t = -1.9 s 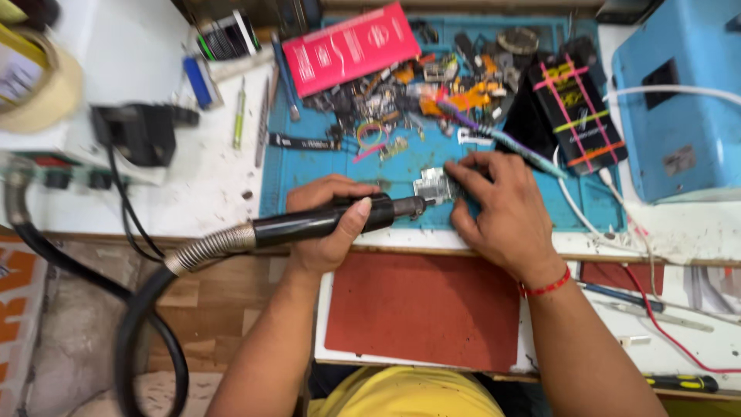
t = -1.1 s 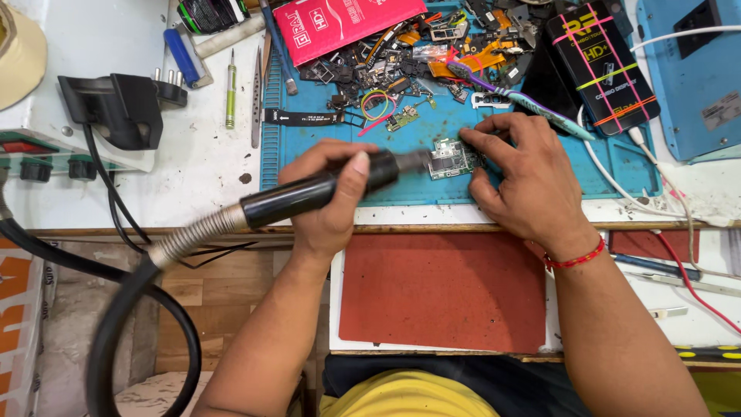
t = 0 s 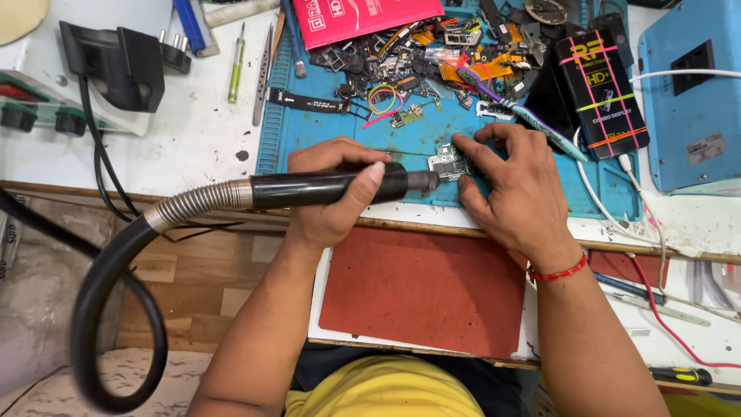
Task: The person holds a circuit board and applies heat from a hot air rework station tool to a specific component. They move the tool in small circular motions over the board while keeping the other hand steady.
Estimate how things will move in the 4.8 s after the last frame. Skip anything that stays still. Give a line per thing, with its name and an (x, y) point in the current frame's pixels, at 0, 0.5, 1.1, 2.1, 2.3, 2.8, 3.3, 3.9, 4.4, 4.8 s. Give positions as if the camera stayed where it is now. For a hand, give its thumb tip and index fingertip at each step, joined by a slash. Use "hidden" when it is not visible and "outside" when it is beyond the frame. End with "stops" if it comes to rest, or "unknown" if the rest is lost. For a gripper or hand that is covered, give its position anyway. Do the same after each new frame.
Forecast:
black hot air gun with hose: (336, 186) (330, 186) (335, 179) (331, 190) (334, 190) (330, 187) (331, 195) (337, 202) (328, 182) (344, 196)
left hand: (371, 162)/(374, 158) (366, 160)/(369, 154) (383, 168)/(382, 150) (377, 166)/(375, 149) (380, 168)/(376, 149) (378, 169)/(374, 151) (379, 169)/(374, 151) (383, 181)/(380, 161) (373, 167)/(375, 157) (385, 183)/(386, 167)
right hand: (464, 184)/(459, 140) (463, 185)/(458, 140) (464, 187)/(457, 142) (462, 188)/(459, 143) (462, 188)/(459, 143) (464, 188)/(460, 144) (463, 188)/(460, 145) (463, 187)/(463, 143) (470, 194)/(459, 151) (473, 197)/(465, 154)

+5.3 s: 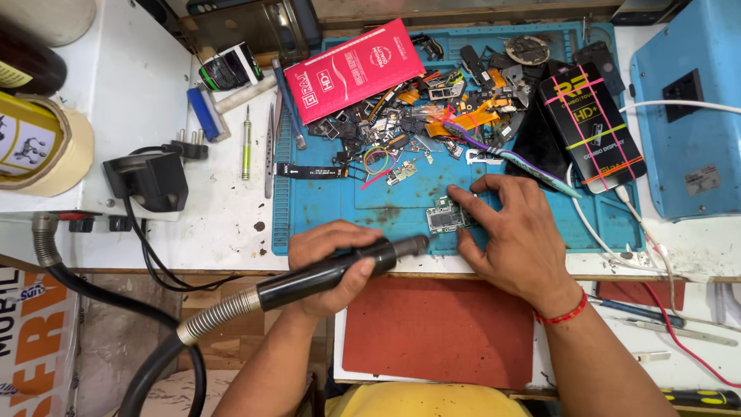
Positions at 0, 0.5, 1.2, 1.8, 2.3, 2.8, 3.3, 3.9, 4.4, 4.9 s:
black hot air gun with hose: (332, 273) (323, 259) (325, 261) (330, 268) (335, 271) (339, 191) (410, 113) (386, 160) (389, 156) (388, 154)
left hand: (371, 256)/(368, 233) (357, 246)/(355, 224) (363, 245)/(361, 228) (367, 257)/(369, 236) (372, 260)/(374, 239) (386, 189)/(389, 191) (466, 135)/(437, 136) (434, 182)/(407, 179) (444, 176)/(417, 182) (444, 167)/(418, 173)

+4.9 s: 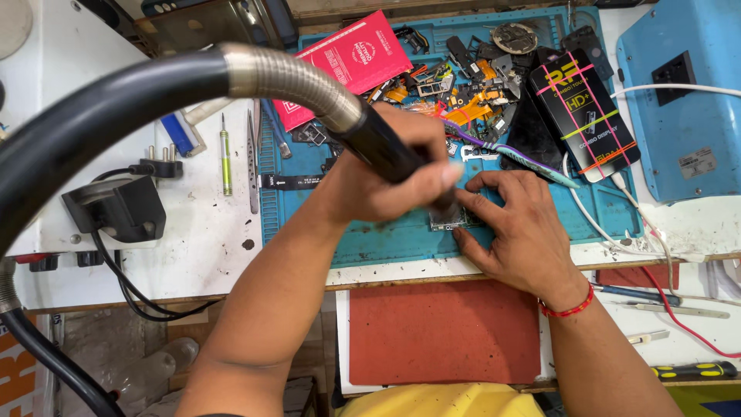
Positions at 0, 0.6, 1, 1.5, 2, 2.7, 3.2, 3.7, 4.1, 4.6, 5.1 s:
black hot air gun with hose: (390, 155) (395, 157) (396, 155) (396, 161) (396, 158) (392, 152) (393, 156) (386, 151) (396, 156) (366, 189) (338, 204)
left hand: (454, 168)/(423, 174) (457, 188)/(417, 184) (458, 190)/(420, 187) (457, 192)/(417, 186) (458, 183)/(417, 181) (456, 179)/(418, 182) (454, 183)/(418, 181) (451, 182)/(414, 182) (454, 189)/(416, 188) (429, 190)/(406, 198) (369, 179)/(377, 184)
right hand: (458, 232)/(458, 193) (458, 232)/(458, 191) (458, 233)/(459, 193) (458, 233)/(457, 191) (458, 232)/(458, 190) (457, 233)/(458, 193) (457, 233)/(456, 191) (457, 233)/(455, 189) (457, 232)/(459, 193) (549, 272)/(580, 239) (577, 273)/(620, 239)

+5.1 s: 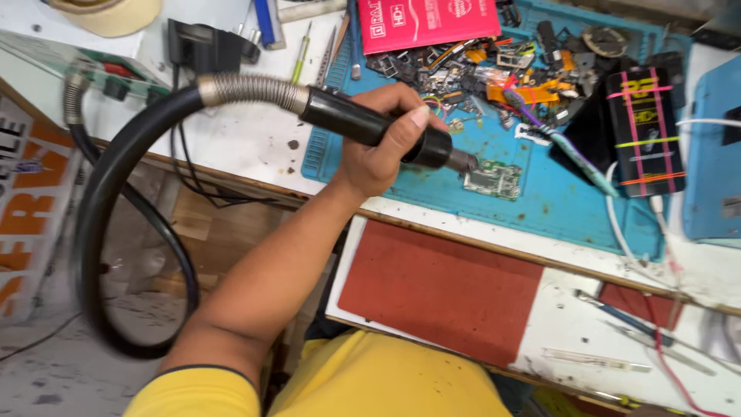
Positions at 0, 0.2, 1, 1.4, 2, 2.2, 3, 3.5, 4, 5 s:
black hot air gun with hose: (380, 130) (400, 143) (351, 168) (362, 179) (362, 175) (354, 167) (354, 165) (354, 167) (362, 171) (359, 175)
left hand: (417, 111)/(420, 125) (437, 130)/(436, 139) (385, 149)/(396, 147) (396, 159)/(402, 155) (395, 159)/(402, 158) (384, 152)/(396, 156) (387, 147)/(399, 150) (387, 147)/(400, 148) (399, 155)/(405, 154) (393, 159)/(402, 158)
right hand: (576, 288)/(629, 266) (561, 267)/(622, 240) (478, 205)/(484, 164) (482, 199)/(477, 160) (482, 195)/(482, 155) (482, 197)/(484, 159) (485, 196)/(484, 159) (488, 193)/(488, 155) (488, 195)/(489, 157) (491, 194)/(483, 158)

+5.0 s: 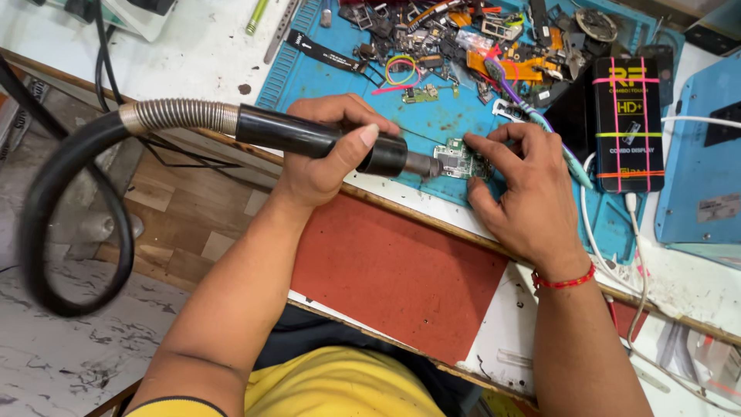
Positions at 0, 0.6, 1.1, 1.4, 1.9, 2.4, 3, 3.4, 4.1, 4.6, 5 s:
black hot air gun with hose: (326, 141) (325, 137) (330, 147) (331, 141) (325, 141) (311, 140) (313, 152) (310, 149) (324, 152) (332, 141) (342, 161)
left hand: (367, 126)/(379, 128) (372, 128)/(384, 127) (375, 133)/(386, 134) (373, 129)/(384, 125) (373, 134)/(384, 131) (354, 131)/(368, 134) (353, 132)/(360, 137) (353, 139)/(358, 139) (364, 138)/(377, 136) (374, 129)/(386, 131) (382, 143)/(392, 144)

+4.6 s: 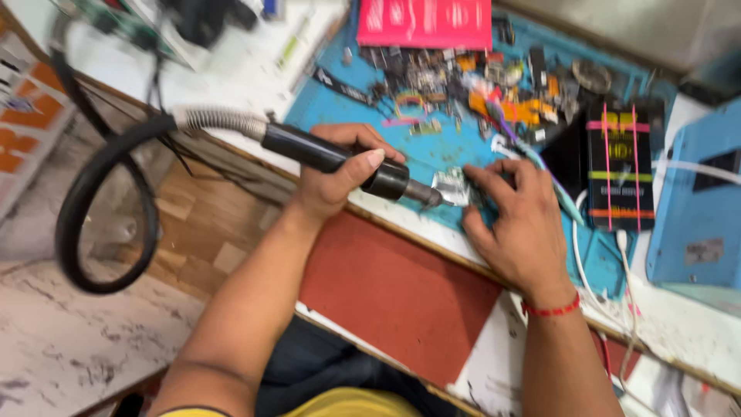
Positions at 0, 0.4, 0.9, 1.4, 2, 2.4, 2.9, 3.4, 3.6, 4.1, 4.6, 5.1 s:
black hot air gun with hose: (339, 160) (347, 179) (343, 172) (339, 159) (342, 172) (336, 167) (337, 172) (338, 165) (339, 170) (347, 167) (346, 175) (340, 166)
left hand: (376, 151)/(388, 154) (383, 164)/(393, 166) (381, 152)/(391, 158) (376, 147)/(387, 148) (381, 153)/(393, 154) (376, 160)/(388, 160) (376, 156)/(387, 156) (377, 155)/(387, 151) (375, 156)/(388, 153) (389, 167)/(399, 160) (387, 167)/(398, 162) (378, 158)/(390, 157)

